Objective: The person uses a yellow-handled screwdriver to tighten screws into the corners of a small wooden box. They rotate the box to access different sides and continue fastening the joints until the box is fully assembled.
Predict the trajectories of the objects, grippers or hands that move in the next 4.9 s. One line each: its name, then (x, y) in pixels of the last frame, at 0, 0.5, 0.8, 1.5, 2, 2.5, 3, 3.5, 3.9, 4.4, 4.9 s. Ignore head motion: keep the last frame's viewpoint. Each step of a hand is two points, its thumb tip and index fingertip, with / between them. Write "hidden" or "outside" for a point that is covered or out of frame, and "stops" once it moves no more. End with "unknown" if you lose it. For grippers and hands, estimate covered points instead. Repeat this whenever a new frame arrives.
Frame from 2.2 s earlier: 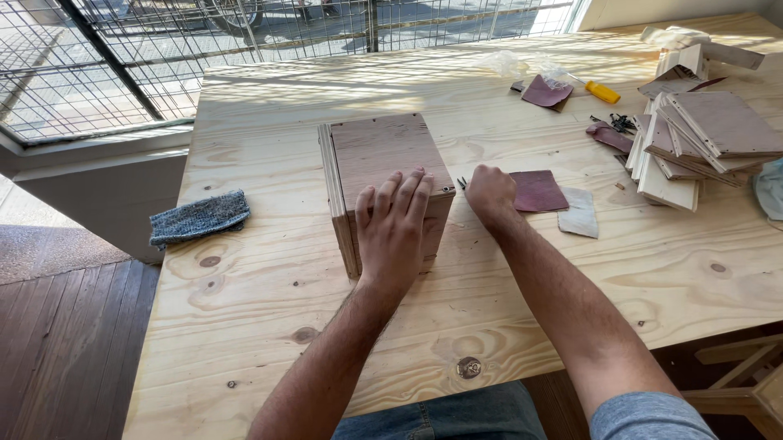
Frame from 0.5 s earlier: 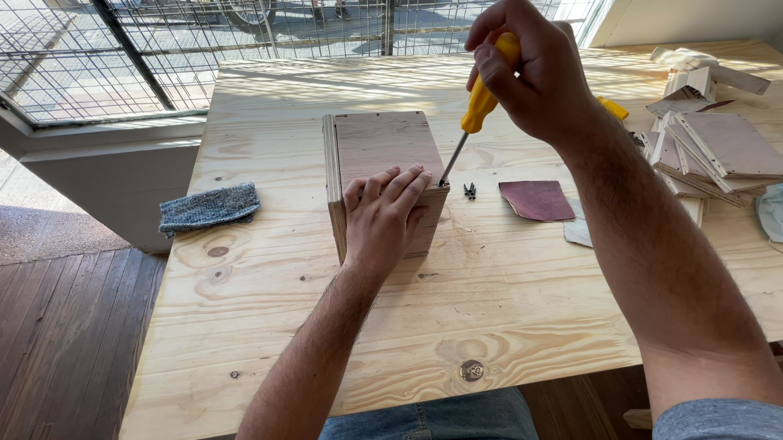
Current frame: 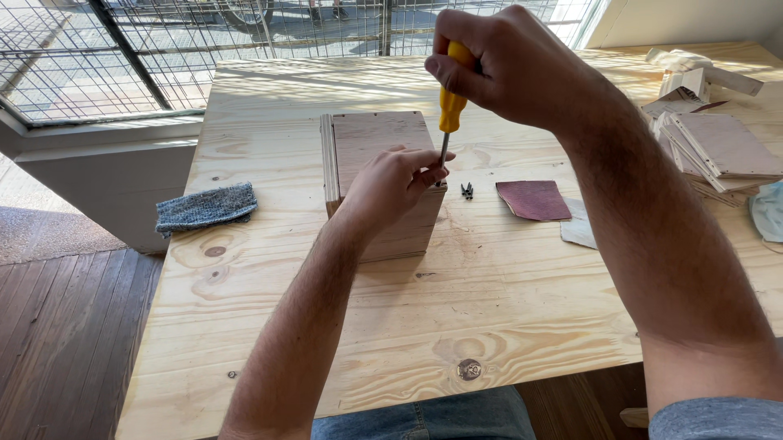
yellow-handled screwdriver: (450, 111) (459, 111) (454, 114) (465, 113) (461, 110) (463, 108) (470, 111) (457, 116) (466, 115) (473, 123) (517, 74)
left hand: (442, 171)/(451, 155) (453, 175)/(447, 179) (450, 175)/(453, 173) (448, 178)/(449, 176) (446, 176)/(452, 172) (449, 178)/(448, 177) (450, 180)/(445, 175) (448, 178)/(452, 171) (449, 182)/(447, 176) (449, 187)/(452, 170) (447, 161)/(436, 159)
right hand: (434, 63)/(446, 66) (452, 67)/(444, 54) (451, 74)/(447, 67) (449, 65)/(474, 72) (478, 82)/(448, 67) (460, 70)/(459, 49) (459, 67)/(487, 69) (484, 103)/(447, 85) (475, 106)/(448, 81) (453, 104)/(463, 73) (516, 99)/(485, 65)

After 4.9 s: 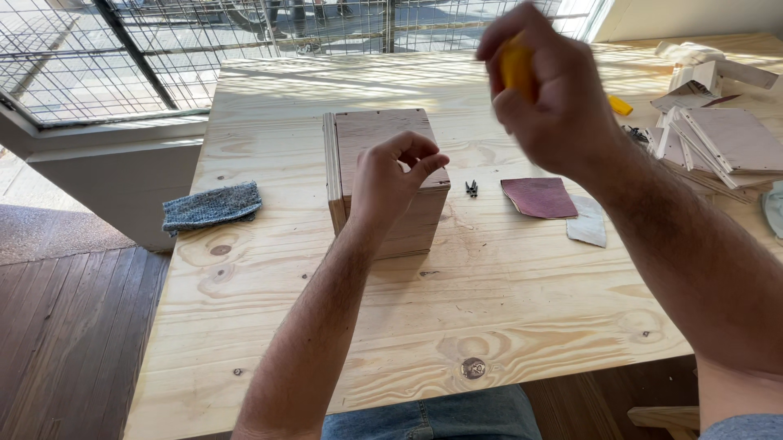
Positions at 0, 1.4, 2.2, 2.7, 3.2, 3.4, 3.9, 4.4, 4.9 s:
small wooden box: (387, 183) (383, 186) (373, 201) (384, 205) (391, 207) stops
yellow-handled screwdriver: (515, 71) (510, 237) (493, 246) (525, 281) (513, 291) (518, 290) (521, 291) (525, 280) (520, 287)
left hand: (447, 159)/(436, 158) (328, 123)/(333, 118) (371, 236)/(332, 195) (401, 250)/(376, 226) (428, 242)/(416, 219) (432, 243)/(423, 220) stops
right hand: (514, 97)/(483, 62) (462, 211)/(464, 198) (488, 200)/(492, 174) (552, 288)/(538, 281) (540, 311)/(524, 285) (546, 310)/(528, 285) (554, 306)/(528, 285) (539, 304)/(538, 273) (564, 313)/(554, 282)

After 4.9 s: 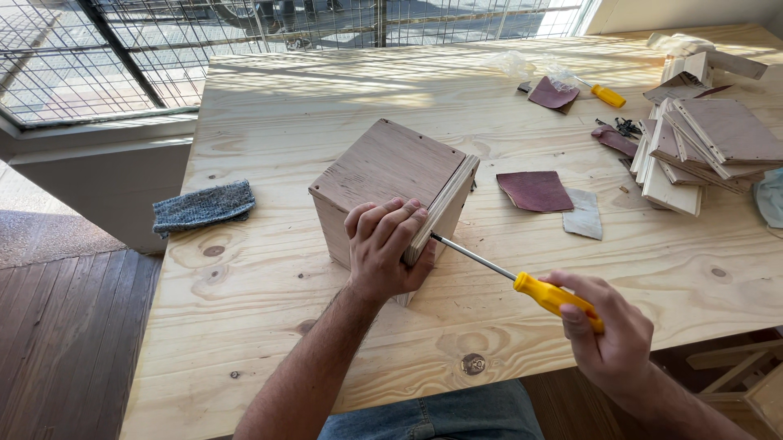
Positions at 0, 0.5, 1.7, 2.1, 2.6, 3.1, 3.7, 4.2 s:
right hand: (569, 308)/(558, 277) (551, 328)/(547, 320) (579, 312)/(562, 274) (570, 314)/(564, 285) (562, 322)/(572, 317) (589, 323)/(579, 283) (566, 324)/(600, 294) (588, 327)/(588, 278)

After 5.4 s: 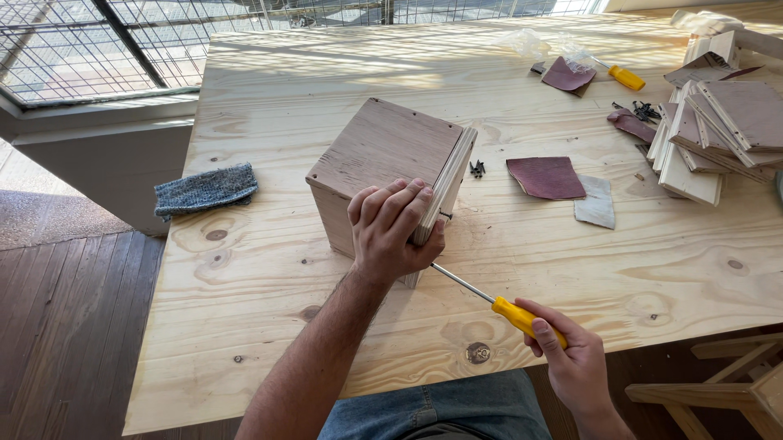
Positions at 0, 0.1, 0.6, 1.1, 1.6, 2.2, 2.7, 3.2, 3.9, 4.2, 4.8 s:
yellow-handled screwdriver: (500, 306) (500, 306) (481, 301) (485, 290) (485, 289) (481, 288) (483, 288) (485, 282) stops
left hand: (440, 218)/(430, 195) (440, 218)/(430, 196) (428, 211)/(423, 188) (427, 202)/(421, 179) stops
right hand: (536, 321)/(521, 303) (536, 322)/(519, 304) (515, 315)/(498, 298) (519, 305)/(503, 288) (524, 293)/(492, 284) (503, 307)/(488, 286) (489, 299)/(475, 306) (492, 302)/(487, 264) (490, 297)/(483, 271) (499, 294)/(490, 277) (518, 294)/(523, 275)

